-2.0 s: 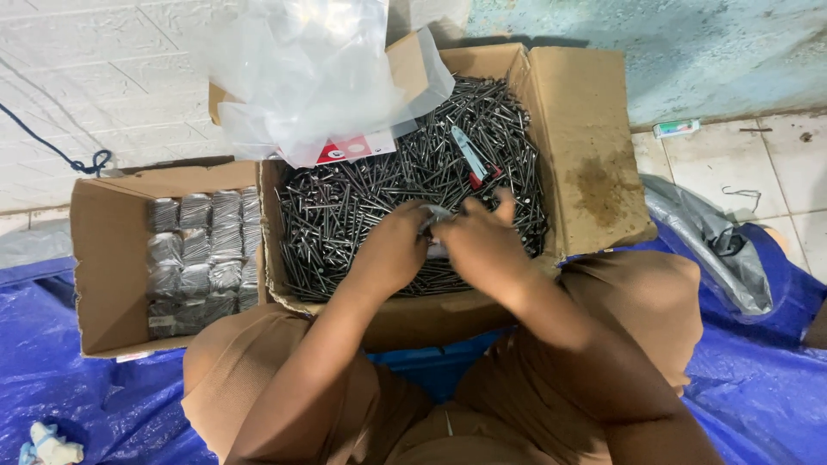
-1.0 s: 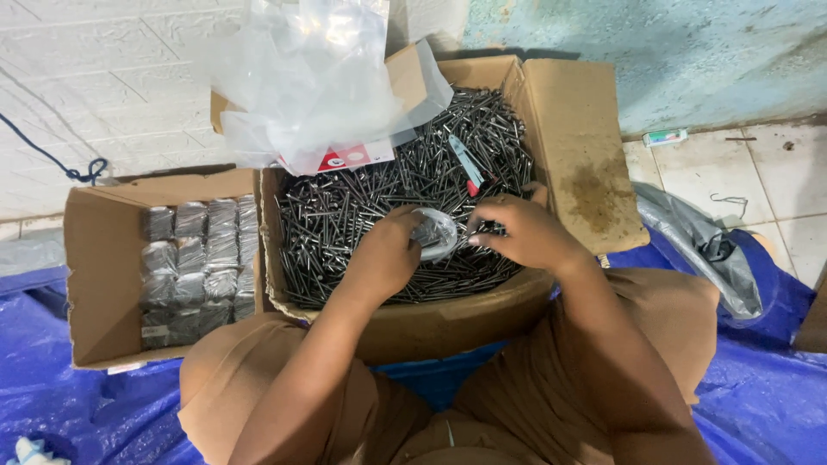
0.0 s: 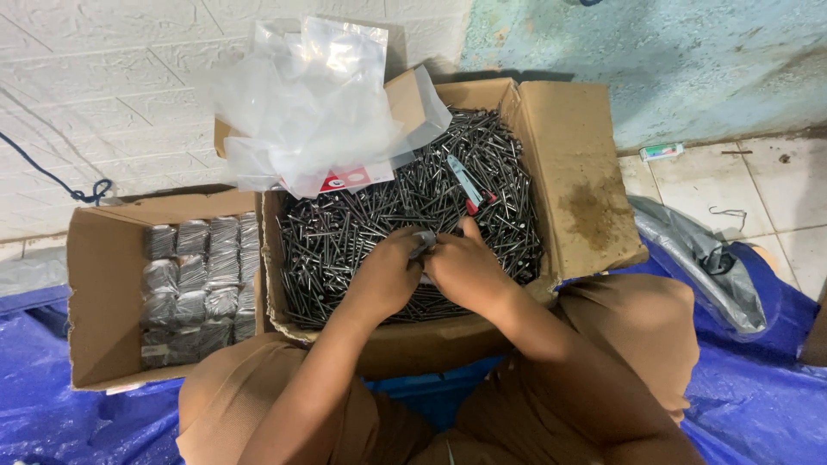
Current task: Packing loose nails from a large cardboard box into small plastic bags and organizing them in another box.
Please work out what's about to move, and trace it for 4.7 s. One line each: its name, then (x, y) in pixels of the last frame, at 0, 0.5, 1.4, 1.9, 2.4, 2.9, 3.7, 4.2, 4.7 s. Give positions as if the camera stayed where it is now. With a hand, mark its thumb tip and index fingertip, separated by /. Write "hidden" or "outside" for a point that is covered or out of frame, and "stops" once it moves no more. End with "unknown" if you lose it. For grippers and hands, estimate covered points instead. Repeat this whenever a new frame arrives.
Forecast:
bunch of steel nails: hidden hidden hidden hidden hidden hidden (469, 226) (431, 243) hidden
right hand: (430, 265)/(434, 269) (467, 272)/(458, 259) (447, 257)/(448, 239) (450, 263)/(444, 269) (488, 227)/(481, 220) (476, 242)/(470, 232) (477, 228)/(476, 212) (441, 251)/(438, 258) (478, 248)/(477, 235)

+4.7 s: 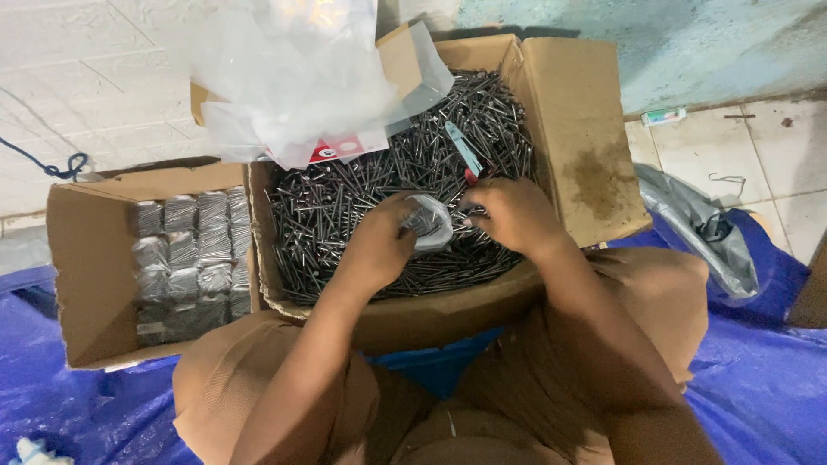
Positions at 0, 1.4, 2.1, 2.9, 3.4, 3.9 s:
bunch of steel nails: hidden hidden hidden hidden (490, 203) (494, 179)
left hand: (414, 228)/(422, 199) (415, 230)/(420, 200) (415, 229)/(427, 205) (422, 242)/(437, 217) (420, 234)/(432, 206) (420, 226)/(425, 198)
right hand: (473, 222)/(473, 209) (437, 223)/(438, 209) (445, 230)/(452, 228) (483, 247)/(480, 228) (508, 208)/(497, 195) (517, 167)/(524, 151)

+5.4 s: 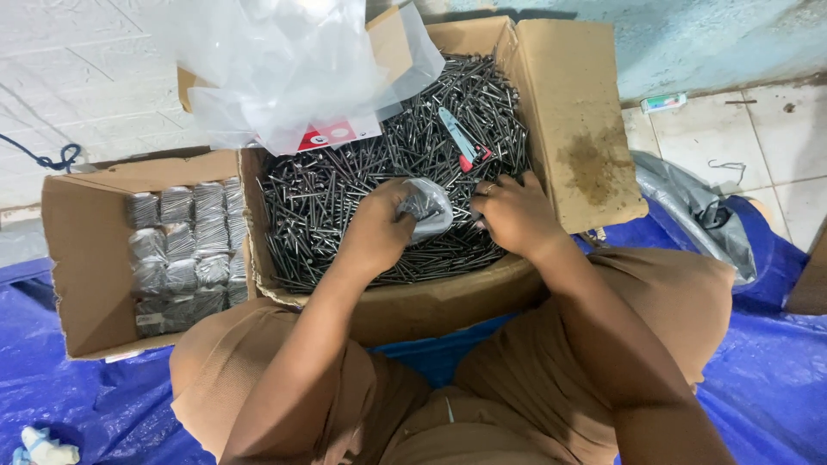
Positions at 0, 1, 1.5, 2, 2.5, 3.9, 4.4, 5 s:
bunch of steel nails: hidden hidden hidden hidden hidden (442, 207) (425, 212) hidden
right hand: (482, 226)/(480, 210) (455, 181)/(453, 171) (430, 225)/(426, 221) (479, 188)/(476, 178) (482, 222)/(479, 207) (441, 210)/(436, 204) (441, 213)/(425, 211) (474, 225)/(469, 202)

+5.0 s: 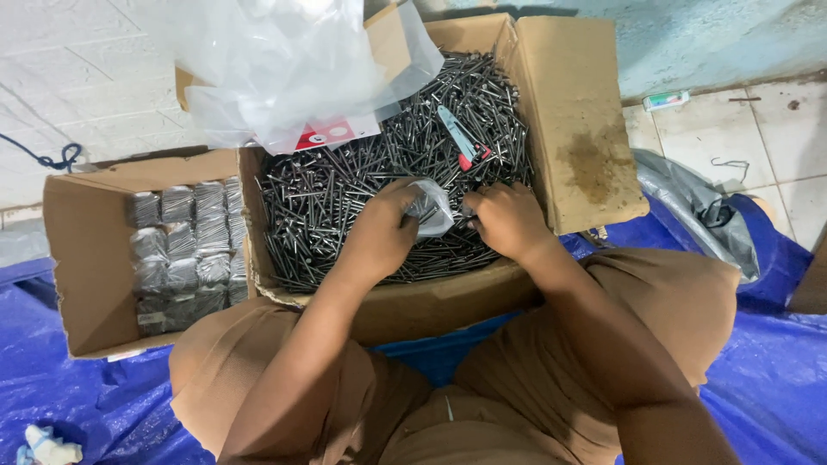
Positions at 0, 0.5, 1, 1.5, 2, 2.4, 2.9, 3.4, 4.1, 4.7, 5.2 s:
small clear plastic bag of nails: (429, 207) (428, 206) (422, 208) (426, 205) (439, 221) (438, 211) (431, 209) (428, 211) (416, 208) stops
bunch of steel nails: hidden (498, 172) (420, 204) hidden hidden hidden hidden hidden hidden hidden hidden
bunch of steel nails: hidden hidden hidden hidden hidden hidden (480, 199) (447, 205) hidden hidden hidden
left hand: (414, 215)/(426, 187) (414, 216)/(425, 184) (417, 220)/(427, 189) (408, 217)/(420, 186) (426, 232)/(442, 203) (424, 224)/(438, 193) (418, 221)/(433, 192) (414, 221)/(426, 192) (410, 218)/(419, 192) (396, 217)/(412, 185) (396, 215)/(409, 181)
right hand: (474, 223)/(469, 201) (489, 183)/(509, 156) (443, 210)/(431, 213) (447, 213)/(426, 214) (484, 224)/(475, 206) (485, 230)/(480, 219) (489, 199)/(472, 197) (454, 201)/(476, 197) (420, 217)/(413, 200) (472, 224)/(453, 216) (466, 230)/(454, 222)

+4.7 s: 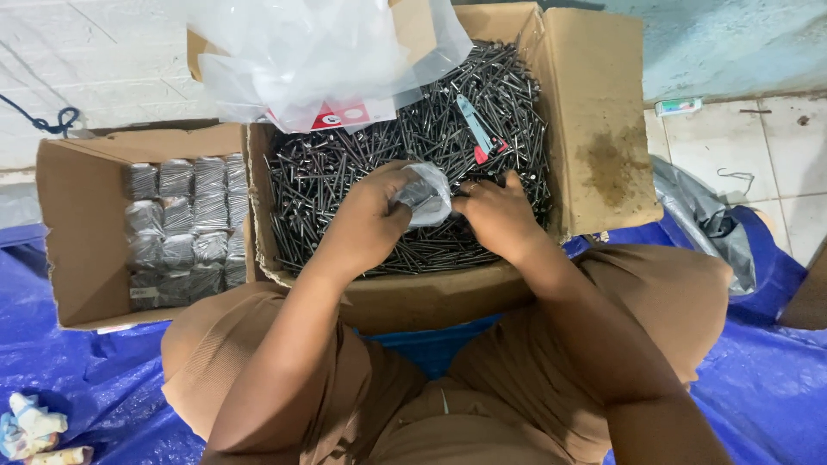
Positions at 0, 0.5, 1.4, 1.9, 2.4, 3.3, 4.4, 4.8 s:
small clear plastic bag of nails: (424, 194) (425, 196) (427, 195) (423, 192) (426, 193) (369, 158) (391, 170) (388, 175)
bunch of steel nails: hidden (472, 212) (470, 173) hidden hidden hidden hidden hidden
left hand: (409, 207)/(427, 174) (409, 205)/(424, 170) (413, 203)/(425, 169) (417, 208)/(427, 176) (420, 206)/(432, 178) (339, 179)/(364, 140) (368, 188)/(389, 161) (369, 184)/(383, 159)
right hand: (479, 219)/(460, 209) (474, 224)/(463, 215) (465, 179)/(477, 169) (419, 211)/(427, 204) (428, 203)/(429, 200) (387, 228)/(383, 176) (476, 236)/(452, 216) (452, 212)/(447, 204)

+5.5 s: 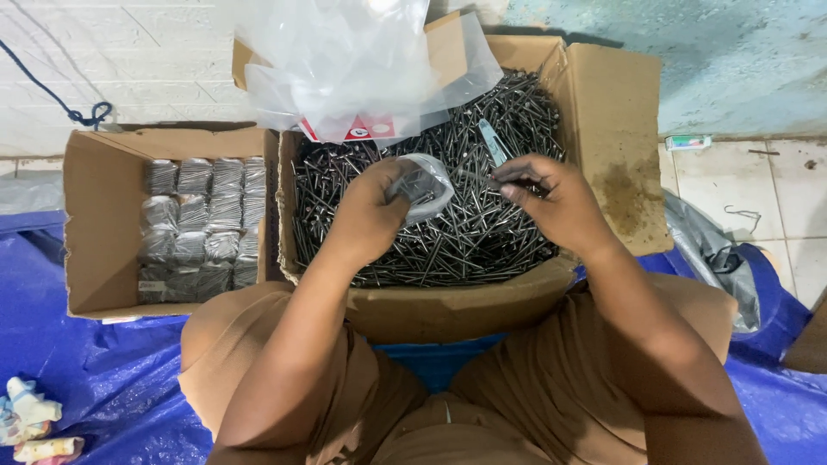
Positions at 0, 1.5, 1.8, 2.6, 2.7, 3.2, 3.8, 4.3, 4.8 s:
bunch of steel nails: (509, 177) (479, 172) (478, 173) (473, 178) (459, 182) hidden hidden hidden hidden
bunch of steel nails: hidden hidden hidden hidden hidden hidden hidden (488, 227) (452, 188)
right hand: (504, 192)/(497, 173) (470, 182)/(465, 171) (463, 219)/(464, 196) (469, 186)/(465, 148) (454, 189)/(468, 152) (441, 200)/(428, 205) (474, 266)/(460, 250) (486, 240)/(475, 223) (458, 196)/(443, 185)

